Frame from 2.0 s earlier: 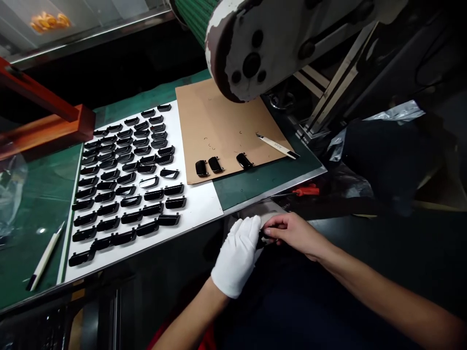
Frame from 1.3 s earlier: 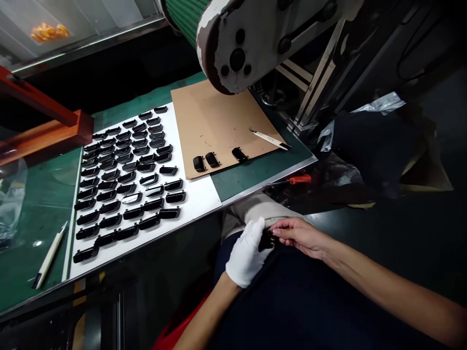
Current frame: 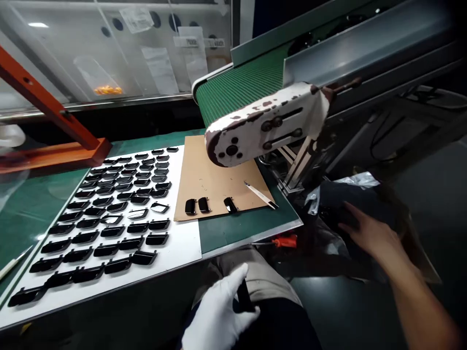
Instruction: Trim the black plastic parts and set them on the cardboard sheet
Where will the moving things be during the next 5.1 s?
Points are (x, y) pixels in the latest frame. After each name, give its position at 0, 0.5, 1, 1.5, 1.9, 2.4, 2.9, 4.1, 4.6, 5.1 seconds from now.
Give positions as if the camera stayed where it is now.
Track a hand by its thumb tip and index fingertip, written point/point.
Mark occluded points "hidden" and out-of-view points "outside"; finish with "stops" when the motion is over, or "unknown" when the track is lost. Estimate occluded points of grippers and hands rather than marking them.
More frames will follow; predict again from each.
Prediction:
black plastic part: (243, 296) (181, 299) (165, 302) (194, 301) (202, 310) (210, 311) (213, 308) (214, 306) stops
white-handled trimming knife: (260, 195) (254, 197) (272, 215) (262, 235) (247, 264) (251, 267) (255, 264) stops
left hand: (248, 313)/(248, 266) (201, 306)/(172, 260) (186, 306)/(157, 263) (215, 315)/(189, 258) (224, 324)/(196, 259) (227, 328)/(202, 261) (230, 326)/(207, 259) (234, 319)/(210, 260) stops
right hand: (343, 223)/(347, 210) (256, 200)/(255, 196) (261, 206)/(260, 205) (197, 317)/(212, 289) outside/(226, 289) outside/(233, 297) outside/(234, 290) outside/(241, 290) outside/(234, 284) outside/(238, 286)

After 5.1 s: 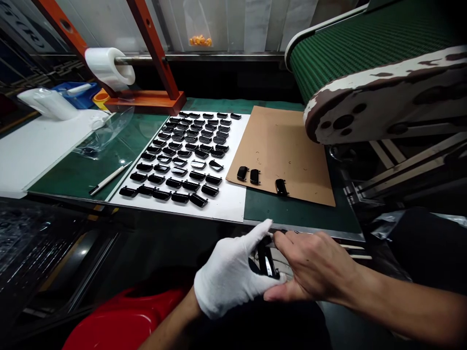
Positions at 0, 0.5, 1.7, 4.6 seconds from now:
black plastic part: (266, 258) (265, 255) (266, 256) (250, 257)
white-handled trimming knife: (321, 244) (321, 243) (321, 242) (285, 269)
left hand: (281, 279)/(268, 220) (282, 275)/(265, 218) (284, 276)/(266, 218) (253, 268)/(256, 222)
right hand: (266, 299)/(285, 256) (266, 293)/(286, 256) (267, 295)/(285, 254) (262, 264)/(270, 278)

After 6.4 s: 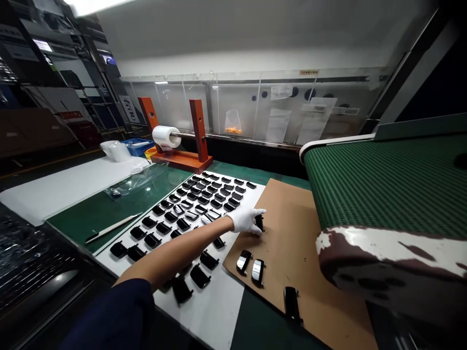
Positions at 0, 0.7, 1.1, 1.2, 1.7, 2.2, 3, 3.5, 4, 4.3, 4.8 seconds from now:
black plastic part: (259, 222) (259, 225) (255, 233) (254, 233) (254, 237) stops
black plastic part: (292, 303) (292, 303) (292, 303) (292, 303) (292, 303) (304, 309) outside outside outside outside outside
left hand: (263, 232)/(264, 212) (259, 236)/(267, 216) (253, 245)/(263, 224) (253, 246)/(262, 226) (278, 274)/(283, 236) (307, 333)/(314, 285) outside unknown
right hand: (295, 279)/(290, 280) (318, 320)/(312, 307) unknown

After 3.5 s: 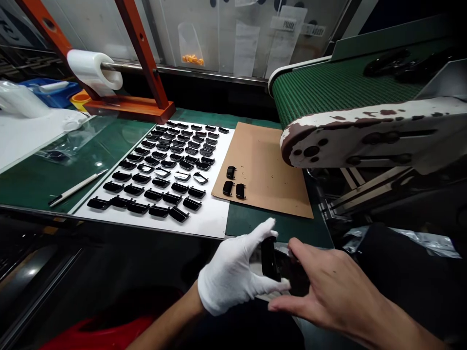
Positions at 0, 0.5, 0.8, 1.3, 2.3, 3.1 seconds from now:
black plastic part: (269, 260) (275, 271) (276, 271) (277, 271) (272, 264) (271, 257)
white-handled trimming knife: (293, 257) (331, 268) (333, 268) (333, 268) (326, 266) (313, 267)
left hand: (287, 291)/(272, 219) (291, 307)/(282, 227) (294, 307)/(279, 229) (296, 301)/(277, 230) (290, 289)/(272, 228) (285, 283)/(267, 222)
right hand: (271, 307)/(298, 270) (272, 308)/(293, 269) (275, 307)/(293, 268) (278, 311)/(293, 270) (275, 302)/(293, 273) (274, 294)/(294, 272)

